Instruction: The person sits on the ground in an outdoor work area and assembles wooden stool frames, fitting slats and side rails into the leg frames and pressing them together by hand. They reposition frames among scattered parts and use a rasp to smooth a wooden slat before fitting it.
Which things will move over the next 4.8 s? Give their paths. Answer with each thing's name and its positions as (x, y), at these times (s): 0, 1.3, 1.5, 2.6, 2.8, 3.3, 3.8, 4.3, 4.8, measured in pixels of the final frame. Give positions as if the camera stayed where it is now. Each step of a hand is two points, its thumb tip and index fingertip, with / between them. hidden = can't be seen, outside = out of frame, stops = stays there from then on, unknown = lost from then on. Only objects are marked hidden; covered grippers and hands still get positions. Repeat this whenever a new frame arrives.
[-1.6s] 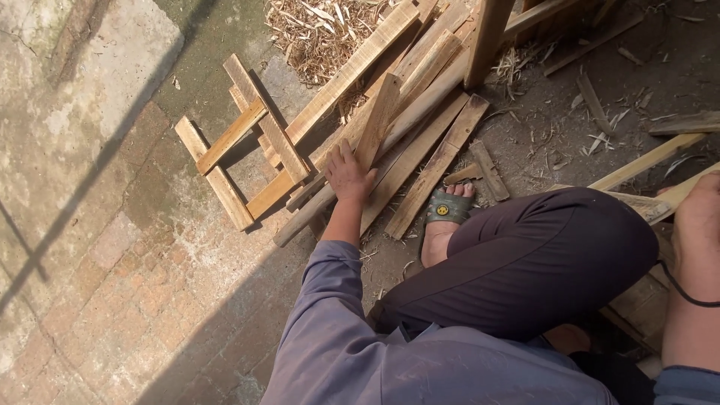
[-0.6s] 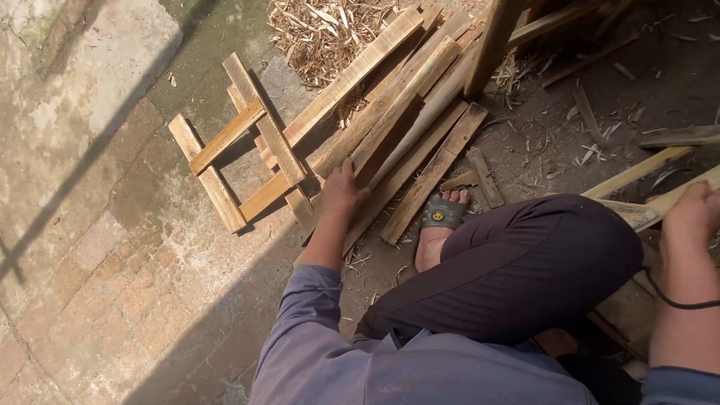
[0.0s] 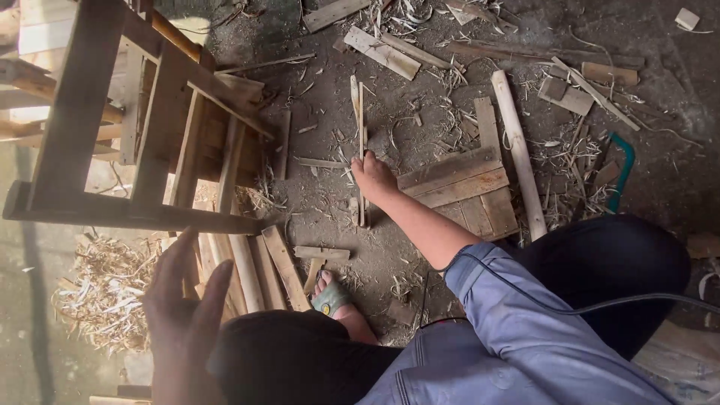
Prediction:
small wooden leg frame: (359, 146) (357, 150) (359, 149) (352, 162) (349, 156) (353, 159) (365, 142) stops
pale round wooden pole: (519, 154) (519, 154) (519, 154) (526, 166) (528, 143) (531, 130) stops
curved dark sickle: hidden (625, 293) (608, 296) (627, 278) (627, 278) (627, 278) hidden hidden hidden
left hand: (232, 270)/(198, 234) (342, 188)/(332, 182) (339, 189)/(329, 182) (322, 194)/(321, 194) (323, 191)/(323, 192) (328, 198)/(326, 194) (342, 187)/(343, 185) (349, 192)/(348, 191) (354, 192)/(350, 189)
right hand: (355, 159)/(363, 168) (600, 256)/(602, 255) (580, 313)/(584, 316) (541, 268)/(549, 263) (529, 210)/(530, 203) (492, 178)/(509, 170) (504, 190)/(506, 186) (501, 175)/(507, 180) (496, 178)/(502, 182)

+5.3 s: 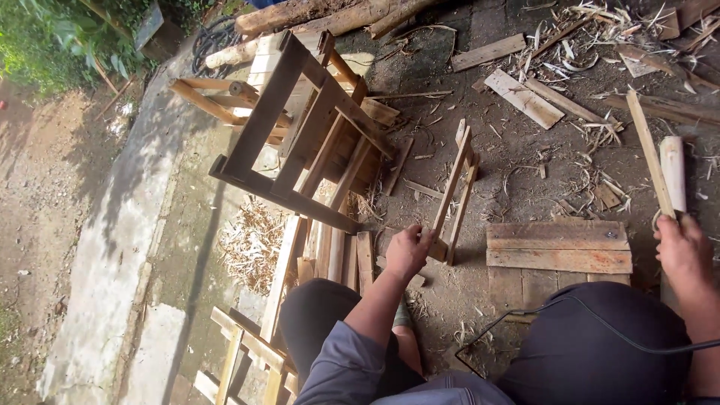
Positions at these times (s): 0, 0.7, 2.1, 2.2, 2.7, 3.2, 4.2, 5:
small wooden leg frame: (456, 197) (428, 206) (428, 200) (429, 201) (433, 198) (424, 207) (420, 198) (420, 198)
flat wide wooden slat: (651, 160) (382, 224) (369, 194) (381, 216) (334, 226) (339, 240) (320, 245) (318, 248)
wooden chair with slatted back: (309, 133) (309, 133) (309, 133) (309, 133) (309, 133) (309, 133) (310, 167) (317, 169)
left hand: (429, 232)/(427, 242) (441, 257)/(428, 248) (441, 270)/(430, 254) (440, 269)/(429, 254) (435, 275)/(432, 267) (429, 281)/(424, 280) (273, 193)/(267, 186) (287, 200)/(281, 192)
right hand: (664, 222)/(662, 224) (464, 257)/(465, 223) (433, 240)/(443, 217) (445, 233)/(450, 222) (403, 253)/(399, 225) (407, 257)/(394, 232) (391, 255)/(384, 236) (390, 254)/(382, 237)

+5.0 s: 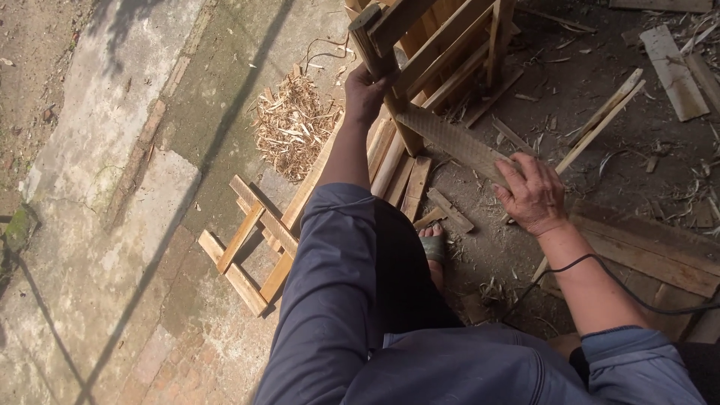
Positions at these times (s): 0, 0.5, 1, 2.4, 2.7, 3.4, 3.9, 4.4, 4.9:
wooden chair with slatted back: (433, 51) (434, 61) (434, 54) (436, 27) (436, 29) (433, 36) (431, 44) stops
left hand: (395, 77)/(392, 64) (402, 78)/(398, 73) (402, 81)/(399, 72) (392, 97)/(388, 91) (391, 97)/(386, 90) (394, 95)/(388, 89) stops

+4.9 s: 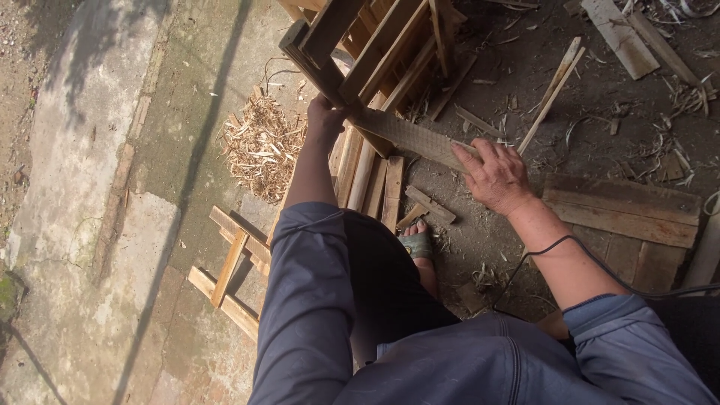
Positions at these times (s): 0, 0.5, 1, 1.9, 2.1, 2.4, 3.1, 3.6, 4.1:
small wooden leg frame: (544, 107) (544, 107) (544, 107) (560, 106) (575, 97) (602, 75) (558, 132) (561, 128) (562, 125)
flat wide wooden slat: (414, 139) (415, 142) (414, 132) (513, 63) (551, 67) (580, 79) (657, 130) (653, 124) (636, 128)
wooden chair with slatted back: (374, 56) (370, 54) (370, 44) (376, 34) stops
left hand: (355, 104)/(346, 99) (345, 102)/(339, 96) (339, 107)/(327, 99) (518, 175)/(508, 151) (519, 182)/(515, 145) (520, 191)/(510, 162) (518, 193)/(508, 184) stops
right hand: (467, 171)/(455, 146) (477, 170)/(456, 144) (480, 171)/(463, 138) (514, 155)/(510, 129) (528, 152)/(533, 124) (550, 159)/(555, 133) (672, 189)/(626, 177) (640, 197)/(620, 174) (593, 218)/(607, 174)

